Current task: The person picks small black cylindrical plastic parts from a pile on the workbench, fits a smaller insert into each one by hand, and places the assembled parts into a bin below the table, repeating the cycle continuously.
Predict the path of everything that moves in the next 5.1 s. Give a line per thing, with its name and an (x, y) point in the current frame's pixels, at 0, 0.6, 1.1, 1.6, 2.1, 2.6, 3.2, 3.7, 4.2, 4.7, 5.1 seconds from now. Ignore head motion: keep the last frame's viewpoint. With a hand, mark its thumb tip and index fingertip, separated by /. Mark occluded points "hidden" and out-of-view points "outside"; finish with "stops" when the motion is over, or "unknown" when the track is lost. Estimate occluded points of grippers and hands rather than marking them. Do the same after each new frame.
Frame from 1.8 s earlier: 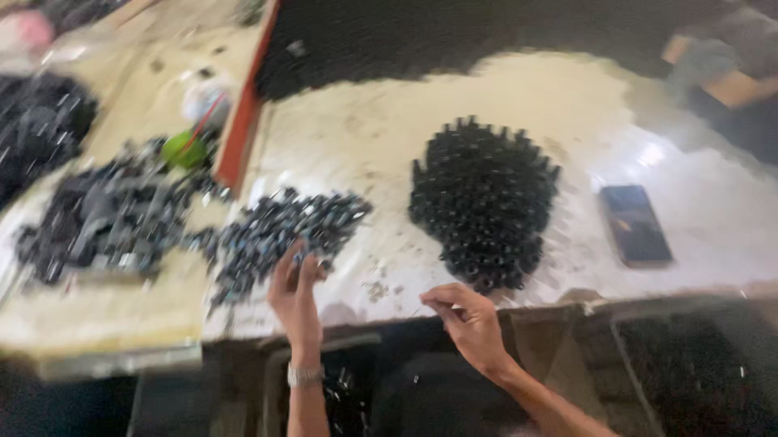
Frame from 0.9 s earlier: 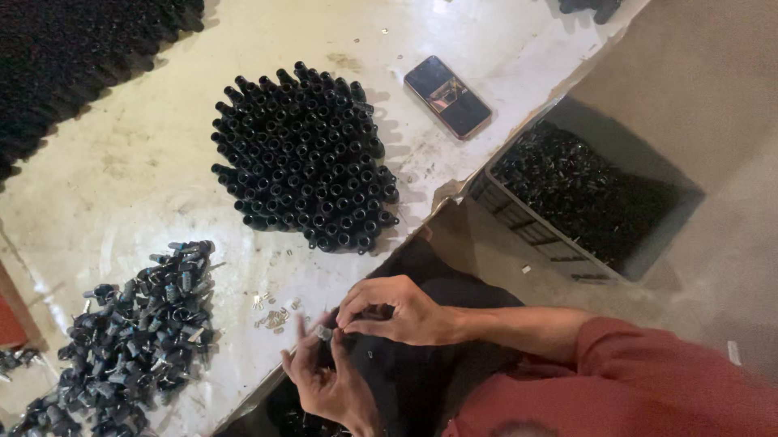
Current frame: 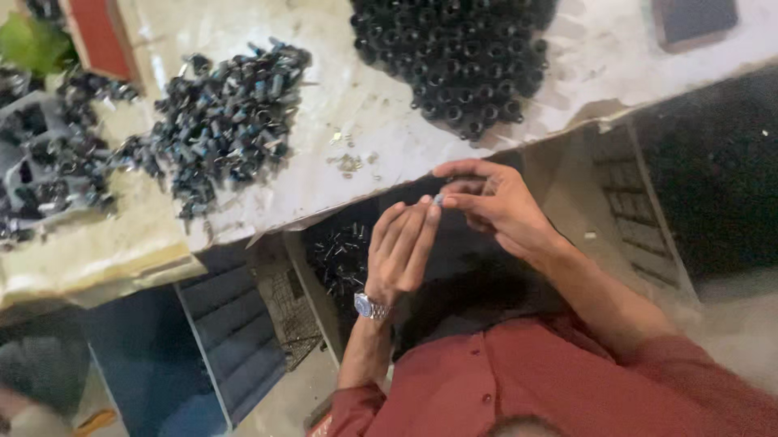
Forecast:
grey and blue lock insert with key: (438, 200) (495, 171) (502, 182) (466, 187) (444, 195) (430, 233) hidden hidden hidden hidden hidden
black cylindrical housing: hidden hidden (421, 133) (424, 184) (404, 207) (407, 234) hidden hidden hidden hidden hidden
grey and blue lock insert with key: hidden hidden hidden hidden hidden hidden hidden hidden (275, 172) (410, 193) (446, 186)
left hand: (422, 225)/(428, 206) (453, 181)/(431, 161) (429, 130)/(411, 134) (435, 192)/(412, 164) (415, 213)/(373, 180) (410, 231)/(397, 190) (317, 266)/(316, 234) (290, 158)/(271, 149) (290, 166)/(268, 162) (400, 217)/(394, 202) (439, 238)/(421, 195)
right hand: (448, 200)/(440, 186) (506, 170)/(489, 171) (517, 185)/(485, 167) (487, 193)/(462, 164) (456, 204)/(450, 186) (447, 236)/(453, 237) (375, 223)/(369, 198) (382, 199)/(362, 174) (390, 180)/(384, 173) (428, 194)/(430, 186) (455, 180)/(451, 179)

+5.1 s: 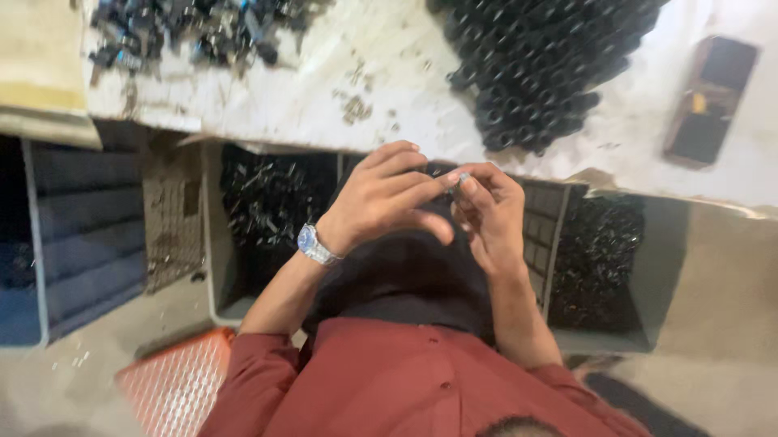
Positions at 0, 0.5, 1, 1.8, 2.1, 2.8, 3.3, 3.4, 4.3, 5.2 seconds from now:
grey and blue lock insert with key: (462, 180) (491, 179) hidden hidden hidden hidden hidden hidden hidden hidden
grey and blue lock insert with key: hidden hidden hidden hidden (349, 117) (414, 169) (464, 202) (508, 198) (442, 200) hidden
left hand: (439, 226)/(447, 178) (461, 124)/(442, 109) (423, 216)/(462, 177) (259, 13)/(241, 16) (341, 103)/(338, 89) (409, 188)/(409, 170) (413, 170)/(419, 171) (406, 72)/(403, 49) (429, 199)/(429, 182) (267, 46)/(259, 7)
right hand: (466, 177)/(458, 173) (498, 196)/(496, 176) (446, 211)/(448, 202) (453, 175)/(453, 167) (447, 164)/(441, 147) (425, 178)/(428, 172) (476, 207)/(470, 195) (518, 198)/(504, 190) (458, 205)/(461, 198) (418, 172)/(421, 162)

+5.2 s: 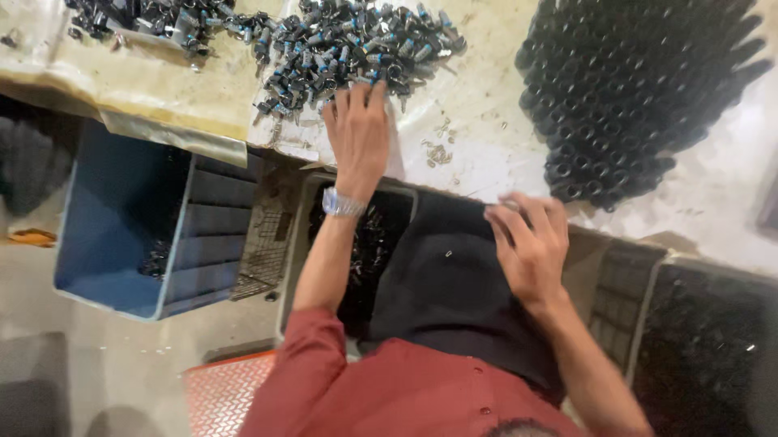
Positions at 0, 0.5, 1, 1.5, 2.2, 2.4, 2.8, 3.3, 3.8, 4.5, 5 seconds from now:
grey and blue lock insert with key: hidden (361, 105) (503, 228) (514, 233) (552, 242) (603, 248) (556, 238) (499, 263) hidden hidden hidden
left hand: (381, 111)/(381, 84) (361, 125)/(367, 105) (493, 242)/(495, 229) (491, 241)/(506, 229) (514, 258)/(534, 227) (521, 105)/(522, 77) (525, 203)/(522, 190) (484, 253)/(500, 236) (370, 193)/(378, 183) (366, 139)/(361, 129) (390, 139)/(382, 121)
right hand: (489, 217)/(493, 207) (498, 230)/(495, 217) (512, 236)/(521, 232) (521, 241)/(529, 235) (567, 236)/(560, 227) (616, 249)/(601, 237) (568, 248)/(565, 235) (479, 273)/(473, 259) (473, 153)/(509, 117) (493, 213)/(497, 215) (502, 223)/(510, 204)

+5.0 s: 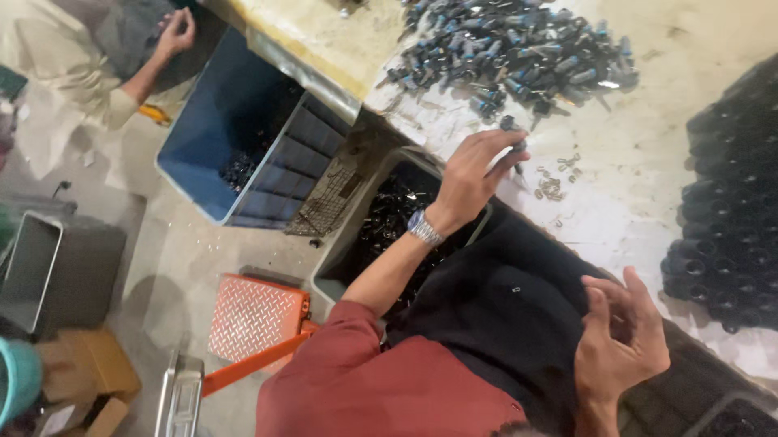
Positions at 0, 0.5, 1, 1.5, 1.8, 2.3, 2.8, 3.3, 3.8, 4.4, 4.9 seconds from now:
grey and blue lock insert with key: (517, 148) (597, 285) (632, 318) (669, 353) (657, 340) (594, 327) hidden hidden hidden hidden hidden
black cylindrical housing: hidden hidden hidden hidden (659, 230) (574, 309) hidden hidden hidden hidden hidden
grey and blue lock insert with key: hidden hidden hidden hidden hidden hidden hidden hidden (529, 256) (576, 289) (670, 364)
left hand: (516, 156)/(518, 135) (574, 293)/(591, 271) (569, 307)/(587, 300) (695, 199)/(715, 171) (659, 238)/(686, 224) (561, 310)/(606, 301) (462, 212)/(480, 209) (482, 130)/(482, 116) (544, 245)/(558, 244) (562, 293)/(562, 285) (698, 163)/(701, 141)
right hand: (601, 291)/(621, 276) (601, 296)/(609, 298) (605, 298)/(610, 280) (680, 358)/(665, 334) (655, 360)/(664, 340) (582, 318)/(610, 312) (567, 269)/(564, 245) (616, 304)/(620, 290) (584, 278)/(588, 281) (577, 293)/(588, 279) (679, 368)/(672, 352)

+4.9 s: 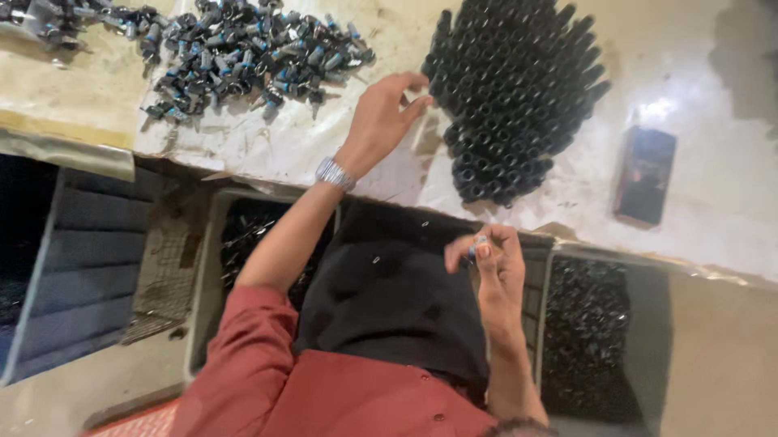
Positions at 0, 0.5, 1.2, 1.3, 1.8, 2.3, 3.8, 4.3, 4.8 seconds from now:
grey and blue lock insert with key: (478, 246) (461, 231) (347, 255) hidden hidden hidden hidden hidden hidden
black cylindrical housing: hidden (426, 195) (332, 241) hidden hidden hidden hidden hidden hidden
grey and blue lock insert with key: hidden hidden hidden hidden hidden (395, 210) (473, 237) (443, 245) (413, 279)
black cylindrical housing: hidden hidden hidden hidden hidden hidden (396, 148) (436, 235) hidden
left hand: (428, 101)/(423, 86) (422, 198)/(442, 176) (331, 238)/(350, 208) (289, 234)/(306, 210) (279, 107)/(267, 98) (385, 207)/(402, 205) (427, 154)/(413, 150) (428, 236)/(439, 215) (393, 253)/(414, 221)
right hand: (482, 245)/(476, 238) (472, 236)/(470, 230) (377, 252)/(380, 237) (373, 218)/(375, 193) (425, 197)/(427, 192) (412, 213)/(418, 205) (481, 253)/(473, 237) (449, 270)/(447, 244) (448, 277)/(442, 266)

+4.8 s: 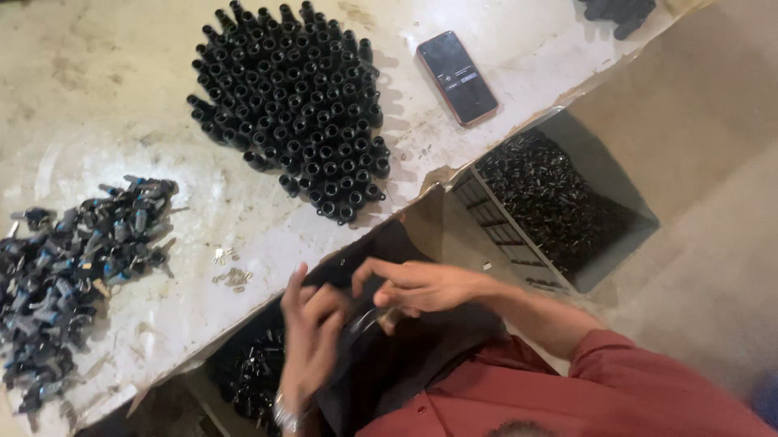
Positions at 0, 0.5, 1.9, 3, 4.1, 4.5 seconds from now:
grey and blue lock insert with key: hidden hidden (133, 305) (235, 336) (325, 282) (356, 259)
left hand: (329, 317)/(319, 279) (228, 376)/(240, 345) (132, 343)/(124, 328) (238, 344)/(225, 331) (319, 308)/(309, 293) (349, 284)/(343, 267)
right hand: (382, 297)/(373, 292) (503, 71)/(488, 40) (510, 110)/(508, 85) (277, 296)/(244, 272) (337, 275)/(334, 267) (365, 258)/(369, 251)

